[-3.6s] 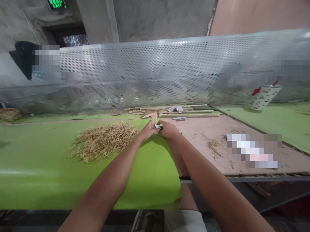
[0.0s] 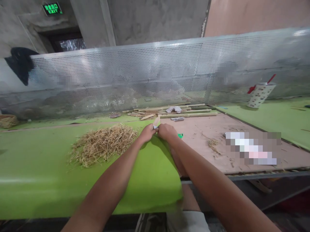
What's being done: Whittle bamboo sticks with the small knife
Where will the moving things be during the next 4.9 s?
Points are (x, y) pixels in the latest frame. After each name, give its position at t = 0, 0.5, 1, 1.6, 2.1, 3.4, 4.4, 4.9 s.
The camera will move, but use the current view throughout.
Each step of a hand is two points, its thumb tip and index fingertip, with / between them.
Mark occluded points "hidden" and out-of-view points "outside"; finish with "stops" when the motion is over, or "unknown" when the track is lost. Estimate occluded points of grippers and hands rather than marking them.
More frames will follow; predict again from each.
small utility knife with green-tipped handle: (158, 129) (159, 127) (159, 125) (159, 126) (166, 121) (160, 128) (159, 128) (158, 126)
right hand: (158, 130)/(160, 130) (159, 128)/(160, 129) (160, 126)/(161, 128) (160, 127)/(161, 128) (167, 124)/(166, 123) (159, 131)/(160, 115) (159, 129)/(159, 118) (159, 128)/(158, 120)

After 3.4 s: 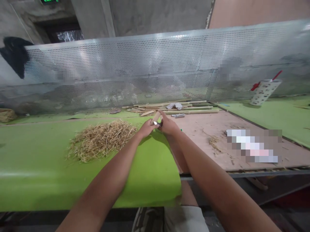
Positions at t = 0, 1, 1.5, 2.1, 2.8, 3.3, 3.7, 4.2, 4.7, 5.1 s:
small utility knife with green-tipped handle: (159, 124) (158, 124) (158, 122) (163, 119) (163, 121) (160, 123) stops
left hand: (158, 126)/(156, 123) (159, 125)/(155, 128) (159, 123)/(154, 128) (153, 124)/(151, 121) (154, 121)/(154, 122) (158, 125)/(157, 124) stops
right hand: (158, 127)/(159, 111) (158, 126)/(159, 115) (159, 124)/(158, 116) (163, 121)/(164, 114) (163, 123)/(163, 115) (159, 125)/(159, 113) (159, 125)/(159, 116) (159, 125)/(159, 122) (159, 125)/(159, 115) (159, 125)/(156, 119)

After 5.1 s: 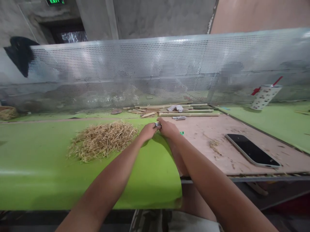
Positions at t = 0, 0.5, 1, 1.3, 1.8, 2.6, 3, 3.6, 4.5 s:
small utility knife with green-tipped handle: (159, 126) (160, 126) (160, 123) (160, 126) (159, 126) (159, 124) (159, 127) (159, 125) (166, 122)
right hand: (160, 127)/(158, 121) (160, 127)/(160, 116) (161, 125)/(161, 118) (160, 127)/(160, 117) (160, 127)/(159, 122) (161, 126)/(161, 121) (159, 128)/(159, 125) (160, 126)/(160, 123) (166, 125)/(166, 121)

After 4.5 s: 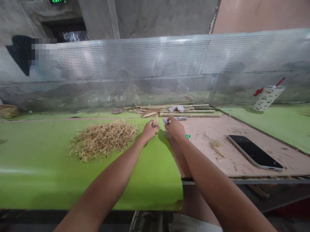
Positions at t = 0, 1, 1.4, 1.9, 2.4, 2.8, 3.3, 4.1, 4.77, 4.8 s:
small utility knife with green-tipped handle: (167, 122) (167, 120) (169, 118) (170, 119) (169, 119) (169, 119) (165, 123) (164, 124) (159, 124) (159, 124)
short tapered bamboo piece: (156, 121) (158, 122) (159, 122) (154, 119) (153, 130) (154, 131) (152, 124) (153, 120) hidden hidden
left hand: (159, 126)/(159, 125) (160, 125)/(160, 126) (160, 127)/(159, 125) (153, 121)/(152, 119) (149, 118)/(149, 118) (152, 129)/(153, 126) (153, 126)/(154, 124) (152, 123)/(151, 124) (148, 107)/(149, 107) (149, 107)/(150, 106)
right hand: (167, 125)/(167, 122) (164, 120)/(163, 120) (165, 116)/(164, 120) (167, 119)/(164, 118) (166, 120)/(163, 120) (167, 121)/(166, 121) (162, 124)/(162, 124) (161, 124)/(161, 125) (158, 123)/(158, 124) (158, 124)/(158, 124)

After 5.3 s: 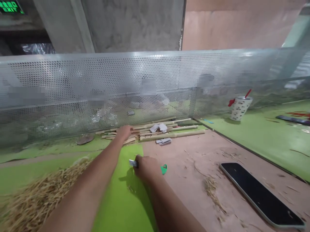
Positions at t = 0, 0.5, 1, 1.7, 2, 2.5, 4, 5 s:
small utility knife with green-tipped handle: (135, 164) (135, 168) (135, 168) (148, 156) (147, 157) (145, 162) (144, 163) (145, 157)
short flat bamboo strip: hidden hidden hidden (128, 160) (127, 162) (137, 174) (104, 156) (129, 175)
left hand: (132, 133)/(133, 132) (133, 136)/(133, 134) (130, 129)/(129, 129) (130, 159)/(132, 158) (129, 164)/(130, 159) (139, 173)/(138, 168) (100, 152)/(102, 152) (128, 162)/(129, 155)
right hand: (137, 167)/(137, 165) (136, 171)/(136, 168) (137, 170)/(136, 168) (145, 158)/(146, 155) (147, 163)/(146, 155) (135, 163)/(141, 166) (142, 169)/(141, 161) (143, 162)/(141, 157)

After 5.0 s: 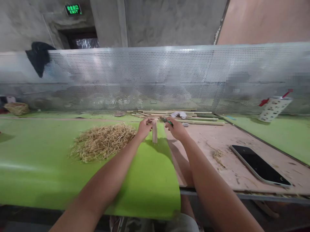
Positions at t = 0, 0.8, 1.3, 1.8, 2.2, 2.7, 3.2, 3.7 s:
short flat bamboo strip: (155, 131) (157, 133) (158, 125) (158, 125) (158, 128) (139, 122) (138, 119) (149, 125)
left hand: (156, 122)/(155, 120) (160, 123)/(160, 123) (160, 127)/(158, 127) (162, 125)/(160, 127) (163, 125)/(161, 127) (135, 116)/(137, 117) (136, 112)/(139, 113) (152, 118)/(151, 120)
right hand: (166, 123)/(164, 122) (166, 121)/(167, 128) (167, 117)/(167, 122) (162, 121)/(164, 125) (163, 122)/(165, 124) (164, 121)/(165, 124) (159, 127)/(159, 127) (159, 127)/(161, 129)

